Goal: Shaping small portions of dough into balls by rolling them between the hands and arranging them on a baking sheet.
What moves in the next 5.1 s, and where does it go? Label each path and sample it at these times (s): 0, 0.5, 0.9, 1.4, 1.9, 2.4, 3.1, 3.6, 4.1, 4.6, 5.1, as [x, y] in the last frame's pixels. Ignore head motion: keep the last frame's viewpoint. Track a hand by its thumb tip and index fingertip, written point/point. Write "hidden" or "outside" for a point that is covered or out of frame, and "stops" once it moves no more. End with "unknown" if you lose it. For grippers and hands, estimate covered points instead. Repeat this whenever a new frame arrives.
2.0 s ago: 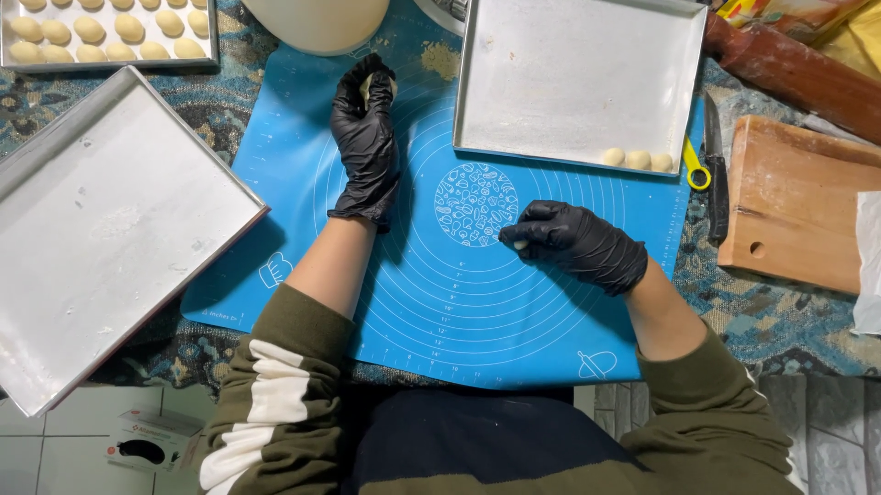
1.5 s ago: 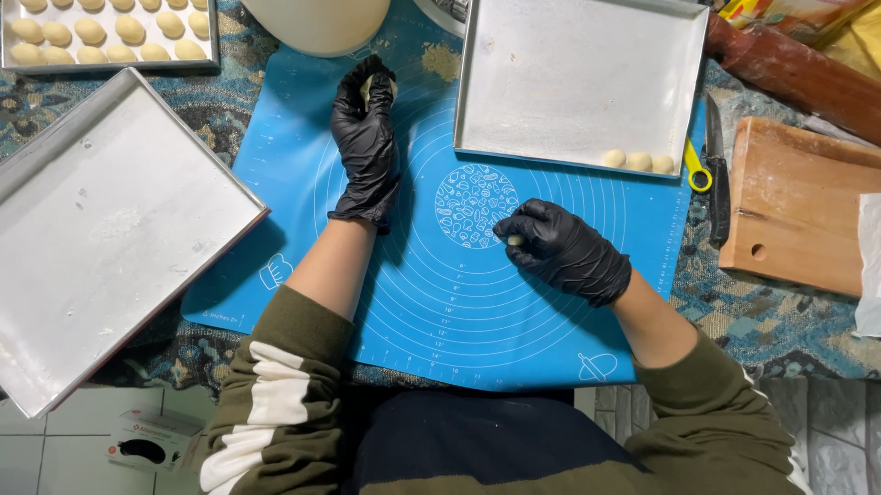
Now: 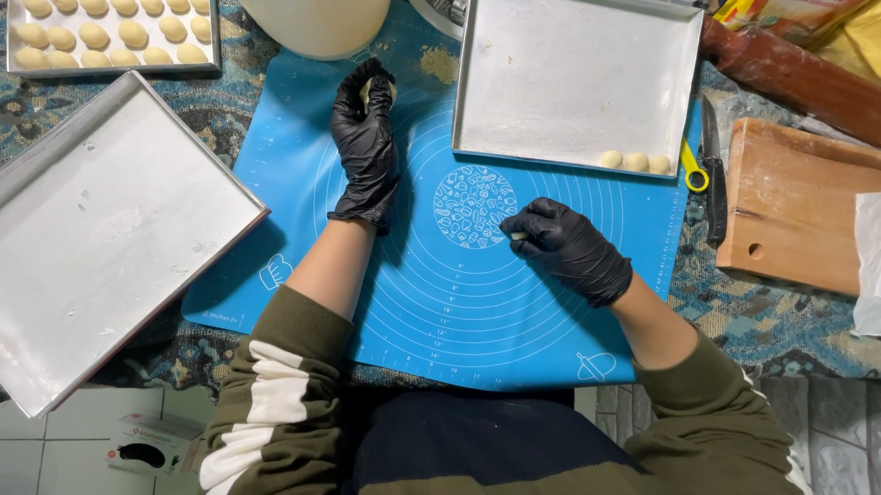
small dough ball: [518, 237] hidden hidden hidden hidden hidden hidden [534, 242] [534, 243] [537, 239] [537, 234]
left hand: [380, 83]/[372, 64] [365, 84]/[356, 65] [353, 111]/[339, 72] [354, 110]/[343, 71] [355, 99]/[348, 68] [355, 94]/[349, 70] [358, 85]/[356, 67] stops
right hand: [511, 241]/[502, 228] [488, 237]/[500, 144] [464, 239]/[466, 149] [480, 225]/[472, 153] [469, 230]/[465, 151] [508, 255]/[507, 177] [521, 247]/[500, 228] [533, 251]/[526, 227] [534, 251]/[524, 225] [531, 259]/[524, 221] [539, 249]/[524, 214]

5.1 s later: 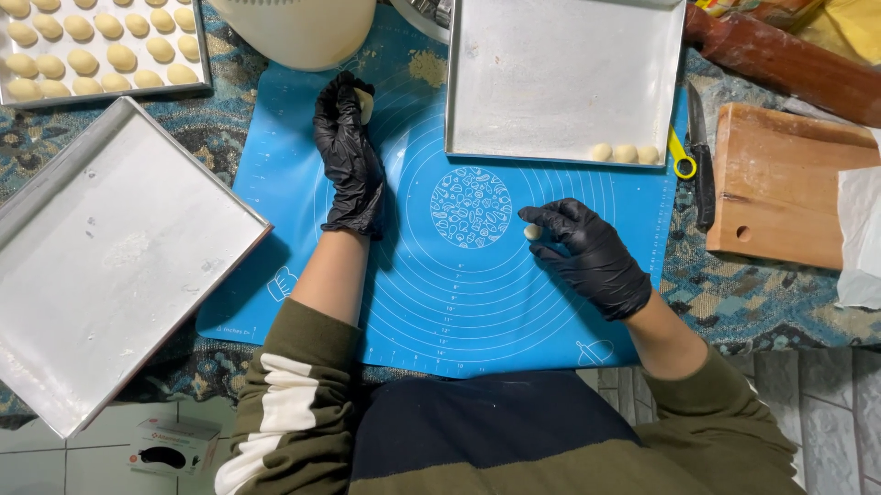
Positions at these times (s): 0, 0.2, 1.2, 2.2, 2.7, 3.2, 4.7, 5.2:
small dough ball: [531, 232] [529, 232] [529, 230] [523, 230] [523, 225] [524, 227] [524, 230] [598, 139]
right hand: [534, 246]/[519, 213] [526, 235]/[517, 218] [522, 243]/[510, 209] [520, 233]/[513, 216] [514, 233]/[514, 204] [536, 216]/[531, 208] [519, 213]/[521, 231] [590, 150]/[588, 130]

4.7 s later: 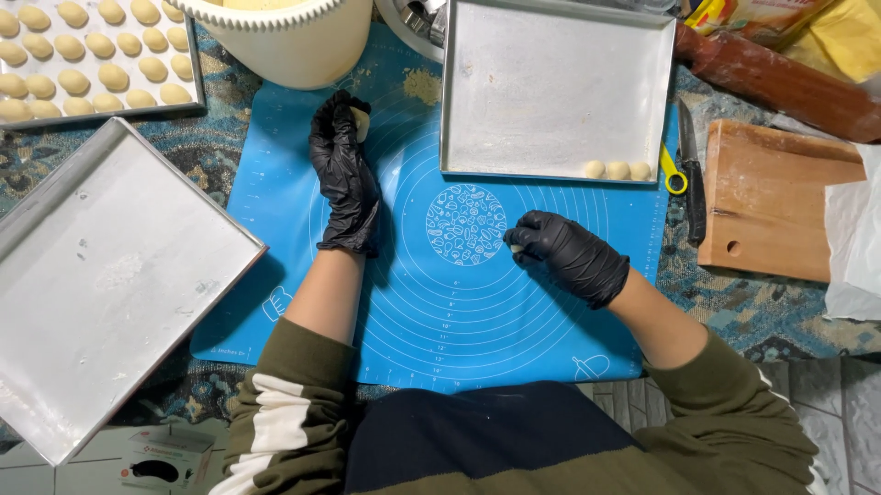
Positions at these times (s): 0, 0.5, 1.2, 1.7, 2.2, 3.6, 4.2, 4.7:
small dough ball: [516, 249] [588, 158] [570, 168] [569, 170] [572, 169] [569, 176] stops
lump of pale dough: [358, 122] [358, 121] [358, 119] [358, 121] [358, 118] [509, 210] [531, 210] [484, 174]
left hand: [341, 113]/[338, 95] [345, 113]/[340, 93] [351, 113]/[344, 94] [355, 110]/[348, 89] [360, 109]/[352, 88] [509, 208]/[514, 203] [510, 232]/[520, 201] [479, 191]/[487, 188]
right hand: [511, 231]/[514, 249] [581, 168]/[579, 149] [571, 163]/[565, 156] [576, 160]/[577, 150] [570, 161]/[599, 132] [516, 201]/[509, 207] [547, 205]/[536, 207] [592, 180]/[587, 175]

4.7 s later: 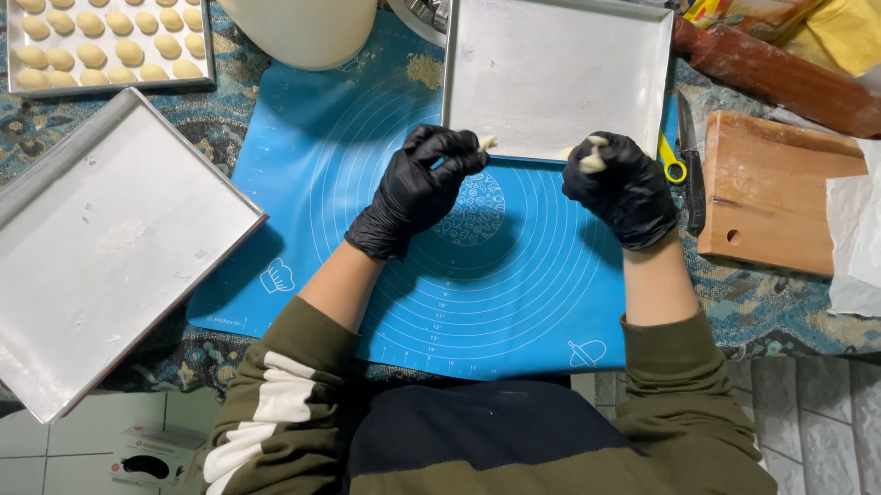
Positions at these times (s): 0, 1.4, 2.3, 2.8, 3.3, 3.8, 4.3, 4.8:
lump of pale dough: [485, 143] [382, 92] stops
small dough piece: [593, 157] [498, 205] [497, 209] [503, 206] [502, 208] [501, 210] [496, 211] [490, 211]
left hand: [479, 161]/[487, 157] [385, 95]/[372, 87] stops
right hand: [593, 157]/[588, 153] [499, 200]/[496, 204] [491, 233]/[494, 213] [502, 223]/[484, 187] [497, 211]/[484, 198] [499, 208]/[488, 197] [501, 227]/[491, 214] [491, 216]/[486, 201]

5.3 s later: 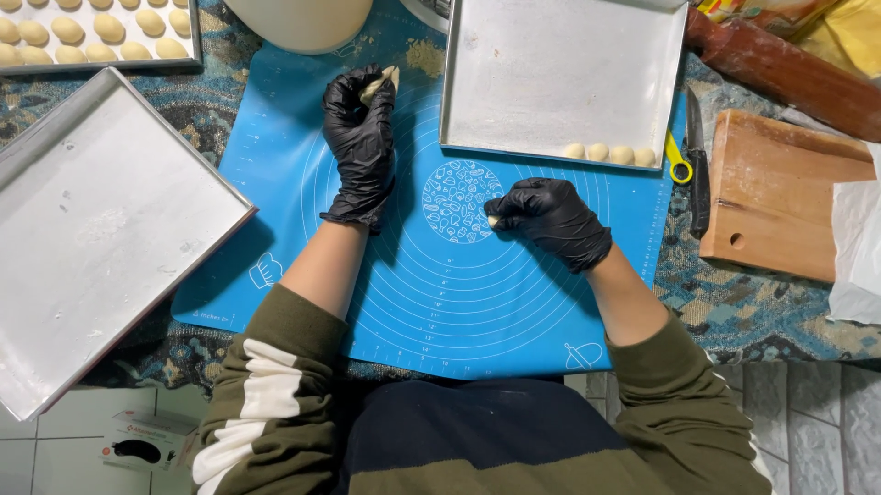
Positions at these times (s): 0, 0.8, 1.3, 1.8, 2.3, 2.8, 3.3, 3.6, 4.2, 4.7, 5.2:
small dough piece: [493, 220] [481, 217] [474, 215] [473, 213] [478, 214] [498, 219] [494, 225] stops
right hand: [494, 229]/[488, 213] [471, 222]/[464, 202] [479, 216]/[473, 212] [475, 218]/[460, 199] [474, 218]/[471, 202] [502, 220]/[493, 205] [492, 208]/[502, 234] [495, 223]/[487, 225] [494, 232]/[486, 219] [486, 236]/[479, 226] [491, 224]/[482, 226]

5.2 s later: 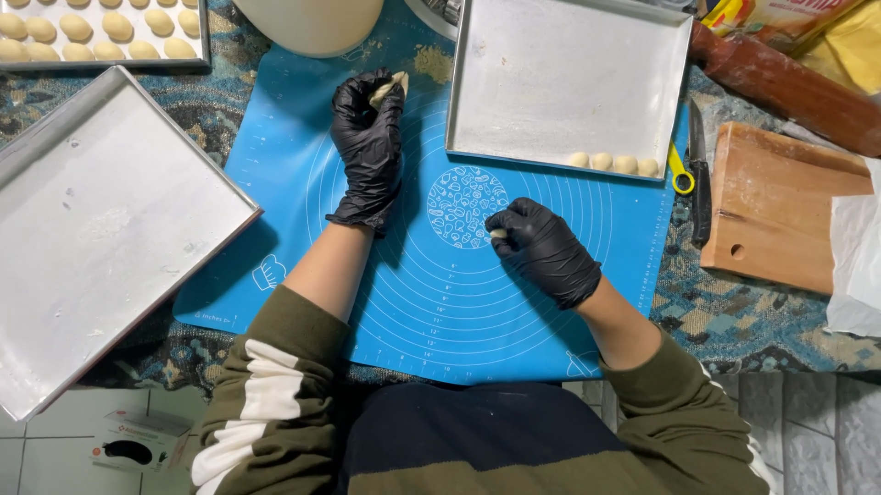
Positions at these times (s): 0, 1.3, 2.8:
lump of pale dough: [390, 88] [331, 80] [343, 106]
left hand: [398, 87]/[385, 78] [322, 82]/[314, 70] [305, 86]/[328, 72]
right hand: [496, 230]/[487, 231] [434, 283]/[419, 197] [443, 280]/[422, 205]

